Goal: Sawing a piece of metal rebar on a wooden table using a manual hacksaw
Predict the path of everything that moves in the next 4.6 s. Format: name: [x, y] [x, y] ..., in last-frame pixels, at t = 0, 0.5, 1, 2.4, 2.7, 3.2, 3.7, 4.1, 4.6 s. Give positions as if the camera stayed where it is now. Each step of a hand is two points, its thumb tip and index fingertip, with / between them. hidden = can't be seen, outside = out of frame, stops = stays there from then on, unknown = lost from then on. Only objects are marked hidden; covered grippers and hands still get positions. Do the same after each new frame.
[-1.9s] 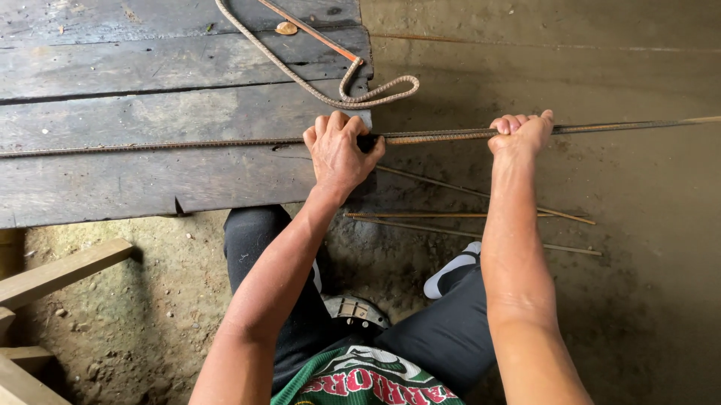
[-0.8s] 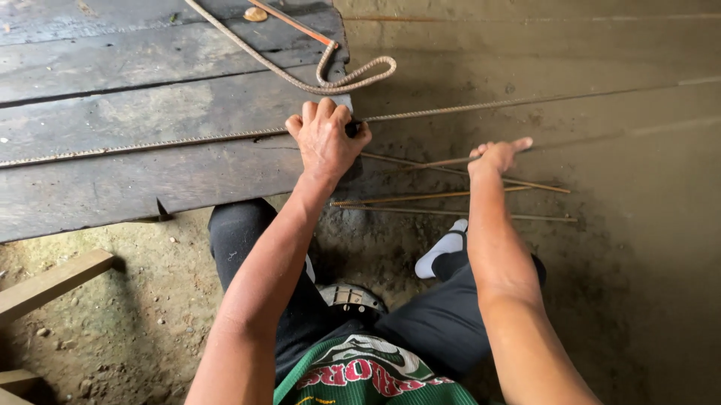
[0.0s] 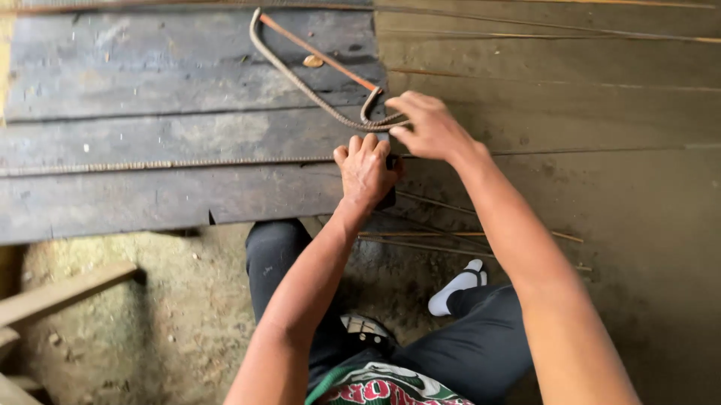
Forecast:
hacksaw with bent rebar frame: [324, 73] [381, 63] [449, 193] [428, 216] [418, 221] [415, 218] [423, 199] [424, 196] [415, 166]
long ribbed steel rebar: [360, 158] [383, 160] [397, 159] [330, 161] [374, 159] [379, 158] [283, 162] [240, 161] [302, 160]
right hand: [397, 132]/[390, 105] [418, 122]/[429, 134] [449, 272]/[437, 285] [428, 300]/[419, 317] [422, 307]/[420, 321] [420, 305]/[424, 324] [427, 278]/[420, 299] [426, 269]/[416, 291] [421, 257]/[420, 252]

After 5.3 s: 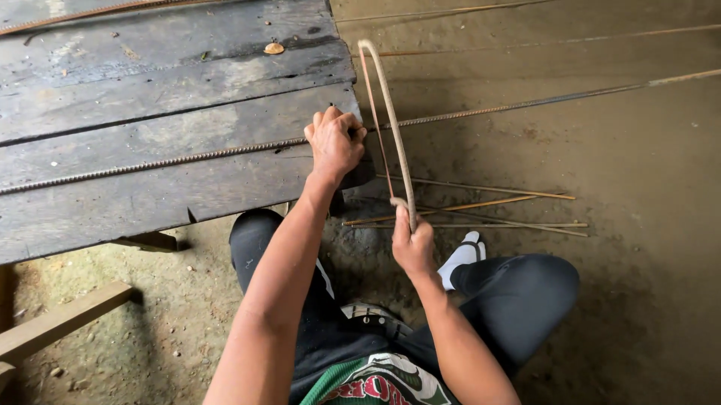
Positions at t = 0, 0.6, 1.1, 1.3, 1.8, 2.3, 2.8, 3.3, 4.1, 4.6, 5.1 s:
hacksaw with bent rebar frame: [390, 133] [385, 104] [399, 139] [403, 188] [382, 117] [373, 81] [379, 93] [370, 99] [375, 101] [392, 163] [402, 180]
long ribbed steel rebar: [360, 132] [347, 133] [335, 135] [334, 135] [341, 134] [305, 138] [215, 154] [218, 151] [207, 157] [284, 141] [326, 136]
left hand: [364, 136]/[357, 134] [359, 143]/[351, 124] [341, 124]/[307, 102] [334, 127]/[306, 99] [334, 126]/[306, 98] [332, 124]/[301, 98] [299, 144]/[292, 138] [300, 137]/[292, 135] [304, 142]/[285, 140] [307, 150]/[285, 142] [343, 124]/[307, 105]
right hand: [403, 211]/[392, 216] [397, 175]/[389, 195] [409, 221]/[404, 241] [412, 268]/[418, 293] [398, 194]/[381, 196] [387, 154]/[379, 167] [396, 149]/[400, 184] [392, 151]/[390, 192] [392, 160]/[387, 193] [407, 233]/[402, 247] [413, 261]/[406, 284]

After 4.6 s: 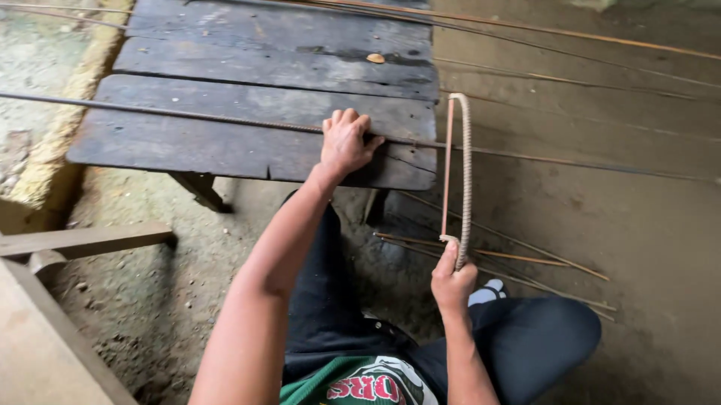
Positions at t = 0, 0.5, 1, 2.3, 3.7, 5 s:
hacksaw with bent rebar frame: [457, 180] [460, 199] [461, 120] [460, 151] [464, 122] [460, 160]
long ribbed steel rebar: [366, 135] [404, 141] [410, 142] [333, 134] [411, 144] [411, 147]
left hand: [384, 148]/[367, 135] [424, 133]/[396, 110] [417, 134]/[396, 109] [412, 133]/[389, 104] [413, 136]/[397, 108] [413, 137]/[399, 110]
right hand: [454, 246]/[443, 259] [451, 275]/[437, 295] [455, 180]/[444, 201] [455, 219]/[443, 244] [462, 189]/[446, 197] [461, 223]/[449, 231]

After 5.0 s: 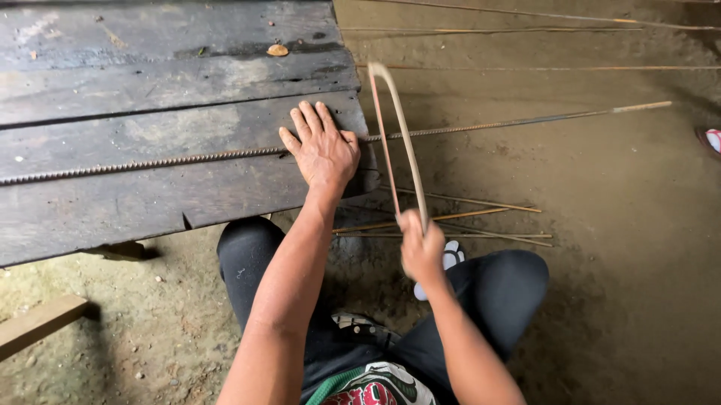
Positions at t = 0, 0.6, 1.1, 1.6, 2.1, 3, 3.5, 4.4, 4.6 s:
hacksaw with bent rebar frame: [399, 149] [408, 191] [405, 177] [403, 138] [407, 137] [402, 138] [397, 127] [407, 192] [401, 148]
left hand: [344, 134]/[320, 106] [343, 133]/[317, 103] [343, 135]/[318, 106] [352, 129]/[322, 103] [274, 223]/[296, 217] [260, 207]/[280, 195] [276, 209]/[299, 204] [331, 229]/[349, 235] [341, 233]/[357, 242]
right hand: [416, 214]/[405, 225] [423, 263]/[412, 269] [420, 248]/[410, 258] [409, 150]/[398, 169] [416, 147]/[403, 167] [411, 150]/[399, 169] [407, 178]/[398, 189] [425, 262]/[417, 271] [415, 213]/[409, 226]

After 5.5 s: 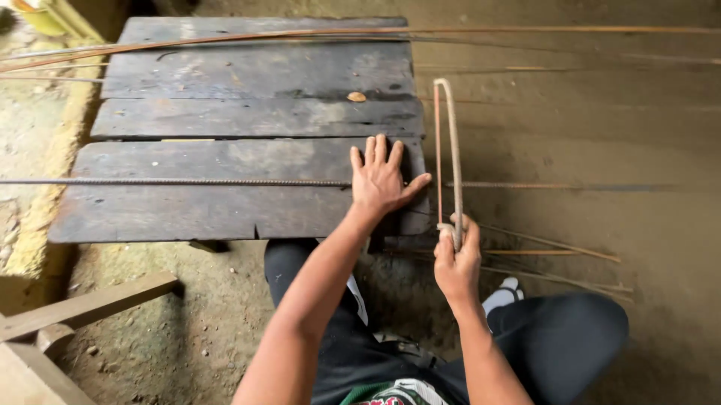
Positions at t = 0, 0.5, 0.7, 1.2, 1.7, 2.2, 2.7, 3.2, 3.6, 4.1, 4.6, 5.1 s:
hacksaw with bent rebar frame: [448, 160] [451, 213] [455, 236] [450, 175] [443, 136] [453, 199] [441, 166] [451, 162] [460, 221] [456, 213] [449, 137] [457, 186]
long ribbed steel rebar: [360, 183] [403, 182] [412, 179] [406, 182] [396, 181] [392, 182] [407, 179] [414, 181] [398, 181] [394, 180] [392, 180] [387, 182]
left hand: [428, 176]/[399, 142] [404, 173]/[399, 140] stops
right hand: [445, 231]/[452, 222] [460, 290]/[447, 289] [464, 318]/[453, 315] [459, 248]/[448, 248] [451, 203]/[437, 207] [465, 275]/[457, 282] [447, 225]/[450, 233] [453, 241]/[443, 250] [472, 309]/[458, 304] [461, 300]/[451, 285] [454, 205]/[446, 221] [471, 277]/[455, 269]

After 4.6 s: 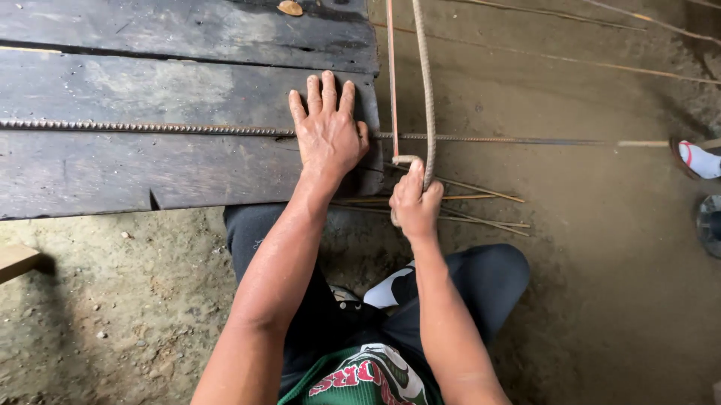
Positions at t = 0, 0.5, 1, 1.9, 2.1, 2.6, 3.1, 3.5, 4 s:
hacksaw with bent rebar frame: [412, 84] [412, 143] [416, 207] [410, 95] [409, 81] [409, 93] [416, 203] [407, 83] [408, 88]
long ribbed steel rebar: [340, 134] [333, 135] [339, 136] [332, 133] [331, 133] [325, 134] [328, 136] stops
right hand: [413, 169]/[402, 185] [424, 244]/[406, 234] [412, 302]/[415, 323] [413, 196]/[407, 218] [408, 175]/[395, 191] [415, 184]/[395, 193] [420, 288]/[410, 301] [414, 166]/[403, 187] [414, 175]/[394, 188]

